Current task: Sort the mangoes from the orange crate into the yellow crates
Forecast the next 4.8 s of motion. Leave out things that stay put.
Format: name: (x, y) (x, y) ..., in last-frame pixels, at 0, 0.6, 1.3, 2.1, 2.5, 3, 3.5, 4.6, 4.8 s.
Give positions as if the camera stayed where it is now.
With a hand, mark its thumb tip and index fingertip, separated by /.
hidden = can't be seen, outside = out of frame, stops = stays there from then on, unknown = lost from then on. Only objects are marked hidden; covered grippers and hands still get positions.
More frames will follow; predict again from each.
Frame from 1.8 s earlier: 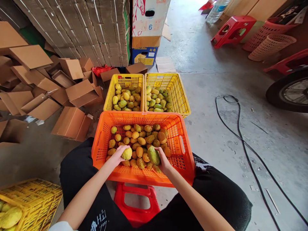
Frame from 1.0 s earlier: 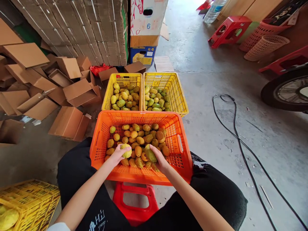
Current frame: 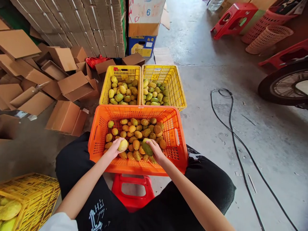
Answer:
left hand: (125, 138)/(122, 140) (129, 140)/(124, 140) (127, 137)/(127, 140) (127, 137)/(126, 140) (129, 139)/(126, 141) (123, 138)/(126, 141) (129, 138)/(126, 140) (131, 141)/(125, 139) (126, 135)/(127, 139)
right hand: (145, 141)/(146, 141) (147, 139)/(147, 142) (148, 139)/(148, 143) (145, 141)/(146, 142) (151, 138)/(149, 142) (147, 138)/(148, 140) (144, 140)/(148, 141) (148, 140)/(147, 142) (150, 140)/(147, 141)

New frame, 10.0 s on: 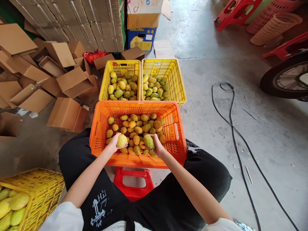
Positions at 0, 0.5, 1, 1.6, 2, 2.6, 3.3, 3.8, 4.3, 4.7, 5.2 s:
left hand: (122, 133)/(124, 136) (132, 139)/(127, 140) (126, 132)/(126, 138) (127, 136)/(124, 137) (123, 133)/(127, 135) (130, 135)/(123, 135) (122, 130)/(126, 134) (131, 137)/(125, 137) (125, 131)/(124, 134) (129, 135)/(123, 136) (122, 133)/(126, 135)

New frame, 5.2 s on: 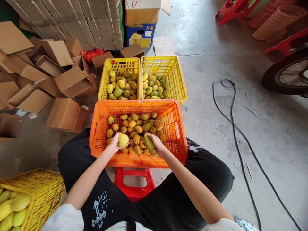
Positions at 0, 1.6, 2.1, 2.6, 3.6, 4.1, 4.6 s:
left hand: (122, 133)/(126, 135) (130, 139)/(123, 137) (124, 134)/(125, 136) (128, 136)/(125, 136) (127, 133)/(124, 134) (121, 132)/(122, 135) (127, 134)/(121, 135)

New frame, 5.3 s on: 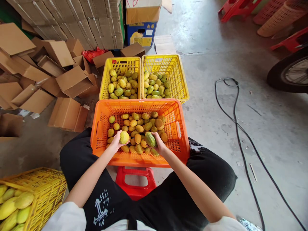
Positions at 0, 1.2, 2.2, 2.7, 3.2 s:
left hand: (122, 130)/(125, 133) (125, 130)/(123, 133) (122, 131)/(124, 134) (129, 133)/(125, 134) (123, 132)/(126, 134)

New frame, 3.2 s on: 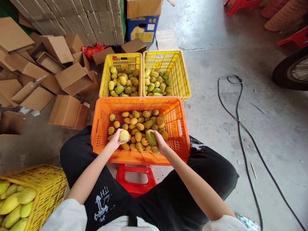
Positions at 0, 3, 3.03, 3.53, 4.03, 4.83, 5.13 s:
green mango: (151, 138) (150, 136) (151, 136) (154, 134) (157, 133) (153, 139) (154, 137)
left hand: (123, 130)/(126, 132) (126, 130)/(125, 132) (125, 129)/(125, 132) (128, 128)/(125, 130) (125, 130)/(125, 129) (134, 136)/(125, 133) (133, 135)/(128, 135)
right hand: (151, 131)/(149, 132) (150, 128)/(148, 132) (152, 127)/(148, 131) (153, 125)/(154, 126) (157, 126)/(154, 128) (150, 131)/(151, 130) (152, 128)/(150, 130)

